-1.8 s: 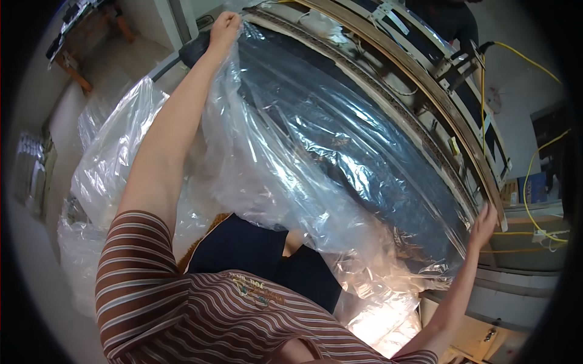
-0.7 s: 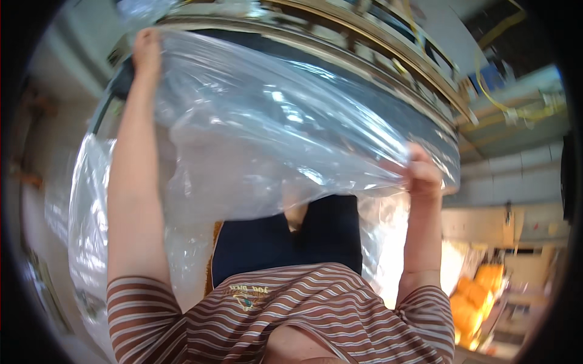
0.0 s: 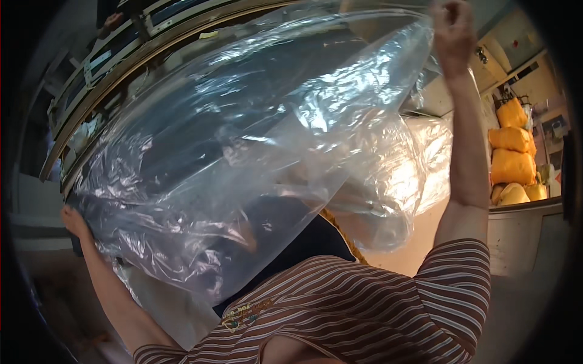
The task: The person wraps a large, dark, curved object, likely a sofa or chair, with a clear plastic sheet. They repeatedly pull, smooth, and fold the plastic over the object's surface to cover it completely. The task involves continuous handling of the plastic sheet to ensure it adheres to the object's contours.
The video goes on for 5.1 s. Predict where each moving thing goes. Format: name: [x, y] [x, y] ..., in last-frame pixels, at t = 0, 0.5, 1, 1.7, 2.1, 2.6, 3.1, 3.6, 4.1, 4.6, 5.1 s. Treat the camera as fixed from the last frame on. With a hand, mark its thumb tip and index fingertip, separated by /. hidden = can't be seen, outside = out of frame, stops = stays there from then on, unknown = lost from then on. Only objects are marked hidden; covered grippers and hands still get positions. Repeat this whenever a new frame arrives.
large clear plastic sheet: [251, 150] [255, 158] [243, 174] [226, 167] [195, 162] [191, 152] [182, 160] [222, 153] [263, 140] [242, 158] [251, 165]
left hand: [78, 198]/[77, 198] [71, 230]/[68, 229] [62, 244]/[63, 243] [71, 288]/[71, 280] [75, 191]/[76, 191] [75, 166]/[76, 169] [68, 186]/[69, 187] [59, 234]/[61, 236] [173, 132]/[168, 136] [98, 236]/[97, 237] [119, 274]/[118, 273]
right hand: [431, 13]/[443, 11] [379, 46]/[393, 43] [311, 82]/[310, 61] [311, 27]/[309, 27] [349, 22]/[350, 20] [351, 16]/[356, 18] [353, 11]/[350, 13] [338, 58]/[341, 46] [340, 51]/[350, 36] [302, 80]/[307, 60] [310, 52]/[315, 48]

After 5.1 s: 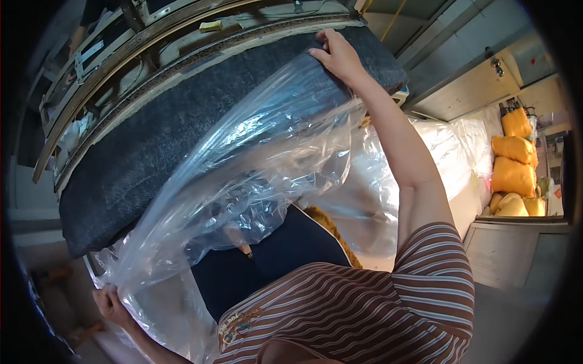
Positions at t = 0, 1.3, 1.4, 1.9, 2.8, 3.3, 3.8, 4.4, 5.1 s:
large clear plastic sheet: [246, 177] [199, 139] [200, 138] [196, 148] [194, 230] [153, 255] [184, 259] [264, 223] [253, 199]
left hand: [111, 289]/[110, 287] [70, 161]/[71, 171] [68, 162]/[71, 171] [62, 210]/[65, 207] [126, 264]/[127, 247] [140, 260]/[92, 229] [227, 331]/[230, 327] [302, 104]/[290, 103] [245, 106]/[234, 99]
right hand: [314, 49]/[319, 45] [307, 17]/[322, 15] [313, 14]/[326, 15] [294, 49]/[299, 45] [270, 69]/[270, 74] [211, 206]/[216, 194] [232, 153]/[241, 142] [321, 92]/[322, 80] [299, 67]/[298, 58]

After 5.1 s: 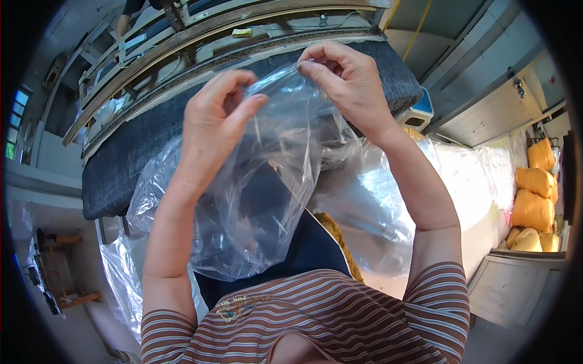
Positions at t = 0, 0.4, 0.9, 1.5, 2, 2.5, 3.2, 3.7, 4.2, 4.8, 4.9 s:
large clear plastic sheet: [255, 177] [249, 157] [246, 137] [254, 137] [238, 154] [235, 169] [198, 186] [196, 192] [187, 152] [246, 124] [243, 127]
left hand: [259, 98]/[251, 92] [213, 96]/[211, 99] [208, 65]/[204, 68] [210, 64]/[203, 74] [186, 116]/[189, 116] [258, 228]/[257, 202] [131, 223]/[126, 214] [191, 182]/[189, 156] unknown
right hand: [306, 69]/[306, 62] [297, 45]/[299, 43] [294, 35]/[300, 32] [311, 26]/[319, 30] [285, 65]/[289, 63] [273, 73]/[278, 73] [228, 112]/[235, 117] [203, 170]/[212, 163] [381, 169]/[378, 163] [398, 50]/[410, 43] [381, 67]/[391, 55]

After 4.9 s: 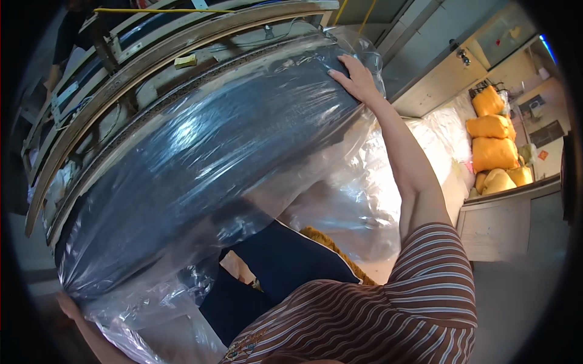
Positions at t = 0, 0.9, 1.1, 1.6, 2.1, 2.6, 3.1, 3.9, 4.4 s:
large clear plastic sheet: [214, 173] [237, 159] [203, 153] stops
clear plastic sheet: hidden [375, 202] [375, 202] [379, 201] [434, 211] [397, 225] [177, 283] [150, 302] [145, 300]
left hand: [68, 283]/[63, 282] [116, 187]/[111, 170] [115, 186]/[110, 169] [111, 186]/[107, 170] [344, 217]/[343, 195] [264, 226]/[256, 224] [90, 318]/[90, 322] [88, 239]/[84, 235] [63, 243]/[64, 236]
right hand: [338, 72]/[346, 56] [385, 126]/[388, 128] [357, 155]/[359, 167] [377, 183]/[374, 183] [375, 199]/[372, 197] [421, 184]/[416, 172] outside [154, 248]/[133, 236] [154, 251]/[132, 237]

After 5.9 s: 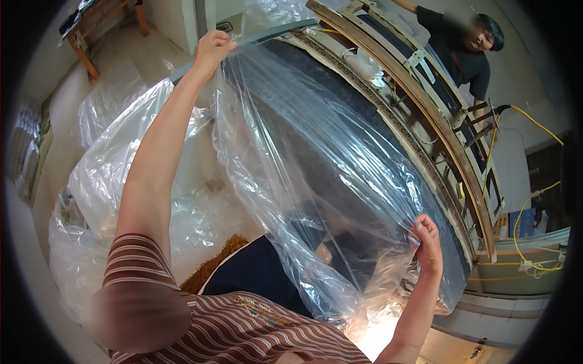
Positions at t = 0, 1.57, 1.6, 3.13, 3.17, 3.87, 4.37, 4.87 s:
large clear plastic sheet: [332, 173] [373, 240] [373, 242] [361, 187] [361, 186] [368, 205] [376, 228] [377, 244]
clear plastic sheet: [291, 223] [326, 280] [325, 281] [326, 244] [326, 243] [355, 259] [371, 288] [372, 293]
left hand: [234, 43]/[228, 40] [177, 3]/[177, 5] [173, 2]/[173, 4] [318, 40]/[309, 38] [316, 39]/[306, 37] [251, 18]/[250, 19] [377, 144]/[381, 132] [314, 91]/[311, 89]
right hand: [417, 223]/[418, 224] [433, 278]/[445, 268] [433, 278]/[445, 268] [476, 258]/[475, 263] [476, 259]/[475, 264] [470, 259]/[471, 258] [440, 270]/[452, 264] [442, 280]/[450, 275]

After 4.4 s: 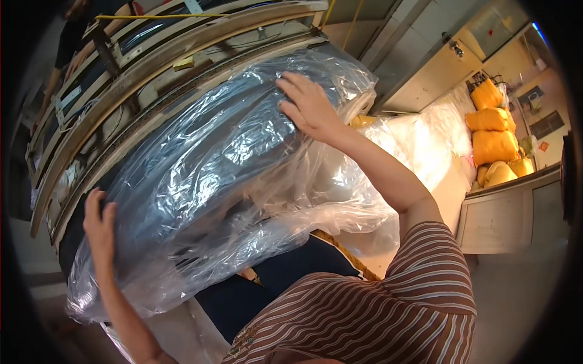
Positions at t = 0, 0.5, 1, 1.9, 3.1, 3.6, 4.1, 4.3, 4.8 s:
large clear plastic sheet: [223, 168] [239, 175] [250, 184] [193, 182] [192, 199] [163, 233] [166, 217] [158, 253] [154, 241]
clear plastic sheet: [260, 232] [269, 229] [268, 230] [240, 249] [232, 248] [207, 266] [209, 241] [196, 274] [151, 307]
left hand: [106, 204]/[100, 193] [79, 258]/[79, 257] [118, 327]/[117, 327] [60, 212]/[60, 212] [96, 226]/[91, 220] [139, 191]/[117, 179] [164, 292]/[153, 291] [158, 317]/[152, 315] [191, 350]/[183, 332]
right hand: [284, 106]/[286, 82] [302, 104]/[304, 87] [310, 70]/[316, 60] [283, 37]/[287, 38] [341, 54]/[344, 54] [219, 163]/[192, 146] [216, 104]/[205, 87] [171, 215]/[167, 211] outside

